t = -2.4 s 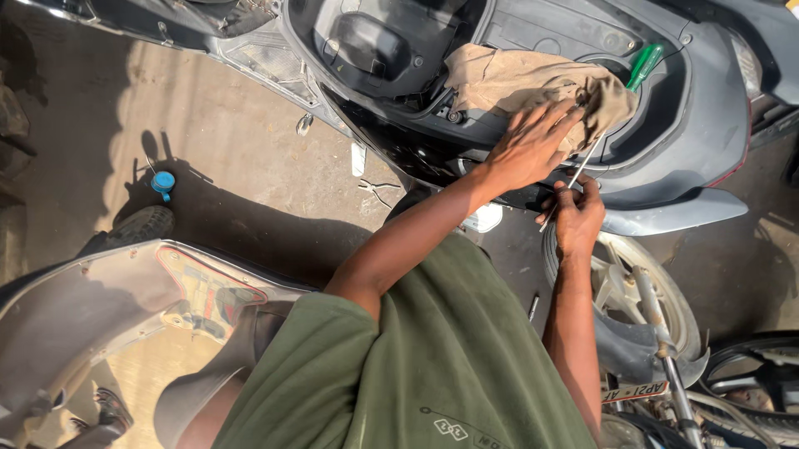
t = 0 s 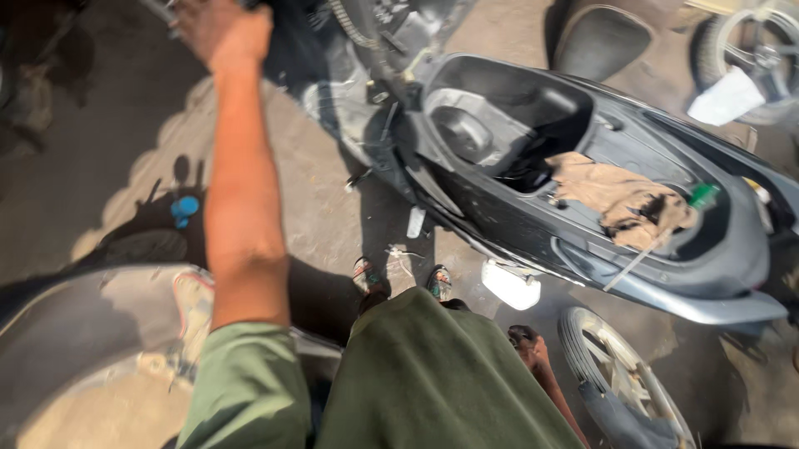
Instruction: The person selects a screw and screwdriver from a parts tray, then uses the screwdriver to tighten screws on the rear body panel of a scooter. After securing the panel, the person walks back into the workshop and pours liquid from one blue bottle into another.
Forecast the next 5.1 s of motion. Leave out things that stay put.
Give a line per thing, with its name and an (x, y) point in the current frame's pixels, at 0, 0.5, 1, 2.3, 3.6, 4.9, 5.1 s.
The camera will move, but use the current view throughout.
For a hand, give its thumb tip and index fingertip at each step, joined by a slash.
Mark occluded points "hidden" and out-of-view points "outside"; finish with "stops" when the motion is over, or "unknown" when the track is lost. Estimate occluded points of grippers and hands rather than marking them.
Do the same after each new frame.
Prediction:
tan cloth rag: (621, 203) (621, 203) (621, 203) (621, 203) (419, 197) (104, 46) (57, 33)
right hand: (503, 324)/(503, 320) (501, 343)/(498, 343) (499, 345)/(496, 344) (569, 243)/(583, 232) (431, 162)/(398, 180) (52, 29)/(61, 34) outside

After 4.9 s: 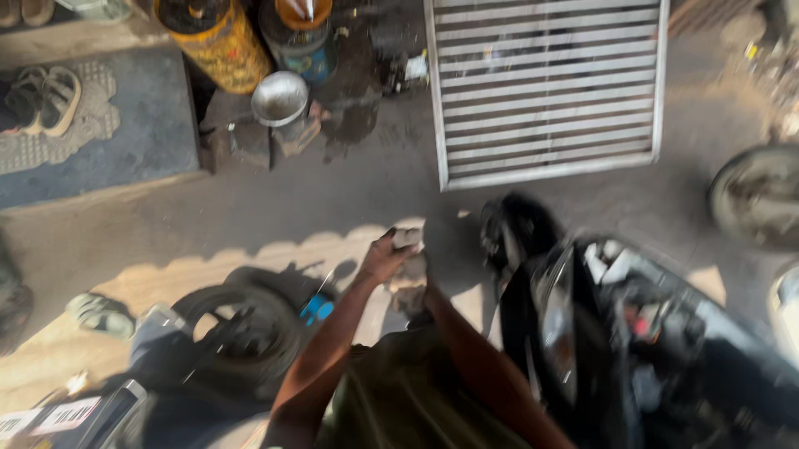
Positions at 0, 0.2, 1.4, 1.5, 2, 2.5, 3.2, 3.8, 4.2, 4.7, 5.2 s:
tan cloth rag: (407, 268) (385, 225) outside outside outside outside outside outside outside outside outside
left hand: (417, 244)/(399, 224) (381, 186)/(369, 175) outside outside outside outside outside outside outside outside outside
right hand: (392, 264)/(392, 256) (417, 225)/(416, 223) outside outside outside outside outside outside outside outside outside

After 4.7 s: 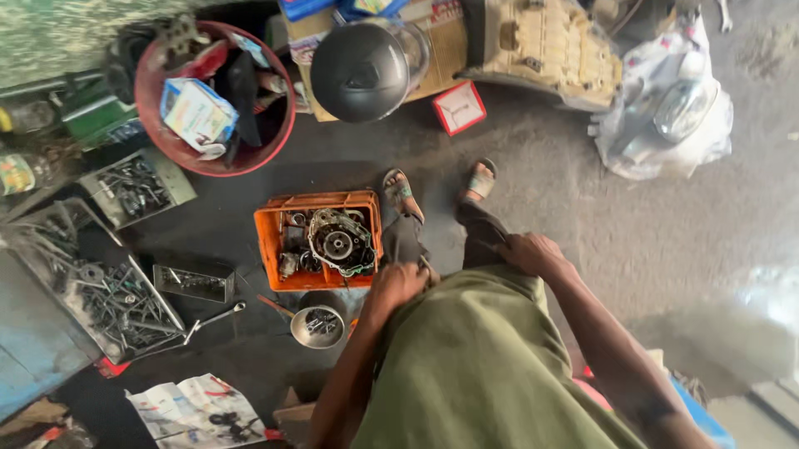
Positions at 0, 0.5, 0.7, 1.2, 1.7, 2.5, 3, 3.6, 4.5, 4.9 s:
tan cloth rag: (422, 274) (416, 196) stops
black Honda helmet: (367, 71) (367, 71) (367, 71) (368, 56) (372, 37) (257, 121) (256, 117) (262, 126) (235, 110) (235, 110)
black gloves: hidden hidden hidden hidden hidden (368, 108) (368, 108) (393, 101) (373, 114) (340, 95)
cardboard box with Servo tape: (418, 62) (418, 62) (418, 62) (418, 62) (418, 62) (418, 62) (418, 62) (418, 62) (418, 62) (390, 39)
left hand: (432, 275)/(417, 278) (411, 202)/(414, 193) (360, 103)/(344, 89) (331, 85)/(311, 63) (309, 74)/(317, 48) (246, 181)/(225, 177) (250, 135)/(222, 152) (274, 130)/(251, 141) (373, 117)/(358, 110) (339, 95)/(317, 81)
right hand: (486, 245)/(500, 246) (429, 165)/(433, 157) (428, 144)/(433, 135) (436, 66)/(437, 55) (443, 28)/(437, 22) (268, 37)/(265, 20) (279, 110)/(268, 84) (412, 96)/(406, 85) (357, 75)/(359, 35) (361, 78)/(357, 30)

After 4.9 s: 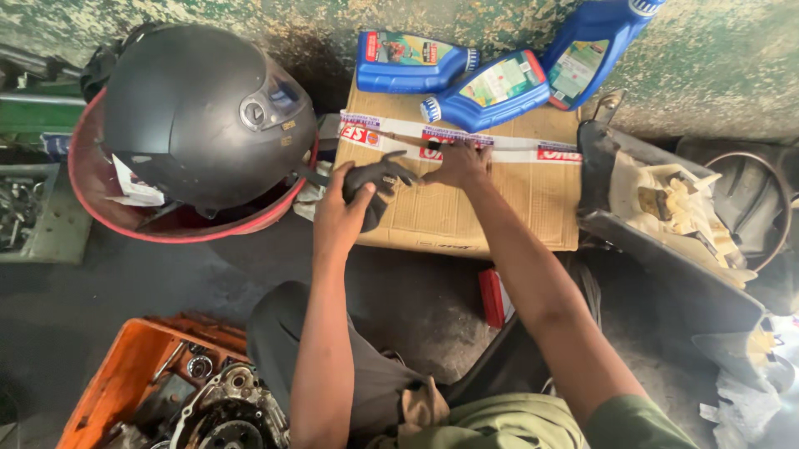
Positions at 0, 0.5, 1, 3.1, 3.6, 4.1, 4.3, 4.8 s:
black gloves: (375, 185) (339, 117) hidden (423, 53) stops
cardboard box with Servo tape: (462, 168) (453, 173) (458, 198) (457, 183) stops
blue oil bottle: (589, 52) (589, 52) (589, 52) hidden hidden (595, 78) stops
left hand: (373, 184)/(351, 157) (309, 147)/(305, 91) (507, 122)/(500, 111) (489, 218)/(486, 193) (464, 194)/(455, 176) (481, 131)/(422, 121) (469, 108)/(430, 110) (452, 114)/(448, 117)
right hand: (411, 185)/(429, 134) (453, 225)/(448, 199) (447, 337)/(443, 290) unknown

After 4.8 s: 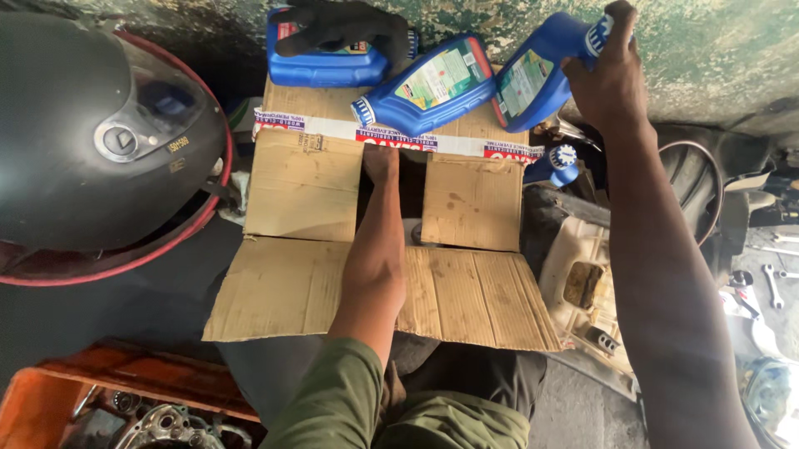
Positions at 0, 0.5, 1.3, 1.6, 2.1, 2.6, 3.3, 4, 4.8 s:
cardboard box with Servo tape: (390, 193) (390, 193) (390, 193) (390, 193) (398, 192) (394, 179) (392, 182) (479, 228) (479, 228)
blue oil bottle: (543, 72) (543, 72) (538, 81) (541, 79) (543, 94) stops
blue oil bottle: hidden (397, 178) (408, 211) (229, 433) (128, 448) outside (353, 271) (403, 274) (420, 292)
left hand: (388, 109)/(385, 111) (407, 165)/(381, 135) (417, 214)/(377, 173) outside/(120, 381) outside outside (352, 251)/(331, 233) (419, 252)/(402, 238) (435, 277)/(429, 268)
right hand: (559, 52)/outside (559, 47)/outside (553, 41)/outside (559, 49)/(608, 13) (419, 222)/(448, 158) (399, 205)/(418, 144) (382, 207)/(406, 148) (392, 306)/(407, 251) (397, 312)/(406, 271)

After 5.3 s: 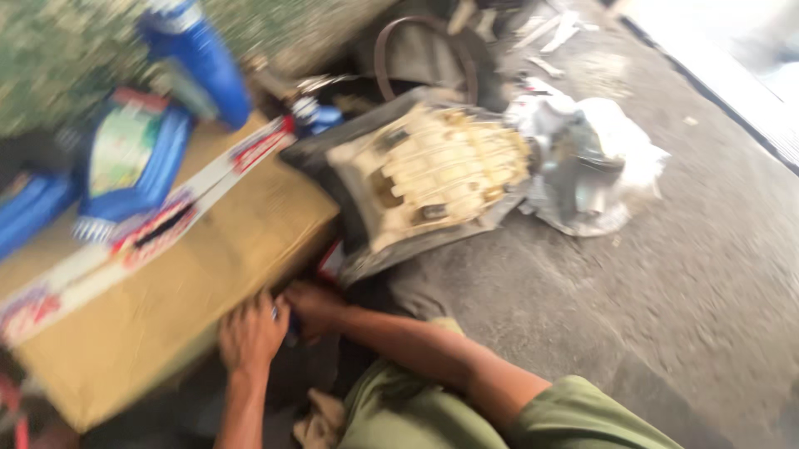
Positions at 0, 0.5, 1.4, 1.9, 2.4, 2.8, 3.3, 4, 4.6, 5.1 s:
blue oil bottle: (287, 322) (275, 324) (256, 329) (263, 324) (281, 306) (279, 306) (283, 305) (303, 306) (299, 308) (298, 311)
left hand: (278, 295)/(263, 292) (258, 298)/(250, 314) (278, 300)/(273, 298) (276, 298)/(269, 280) (299, 300)/(288, 274) (293, 307)/(286, 280) (288, 295)/(288, 278) (328, 294)/(302, 263) (328, 295)/(292, 262) (327, 296)/(291, 264)
right hand: (297, 344)/(275, 301) (293, 333)/(281, 303) (275, 339)/(268, 313) (274, 342)/(255, 301) (273, 326)/(288, 294) (284, 332)/(271, 297) (286, 328)/(274, 296) (311, 304)/(283, 287) (302, 294)/(277, 282) (308, 299)/(272, 288)

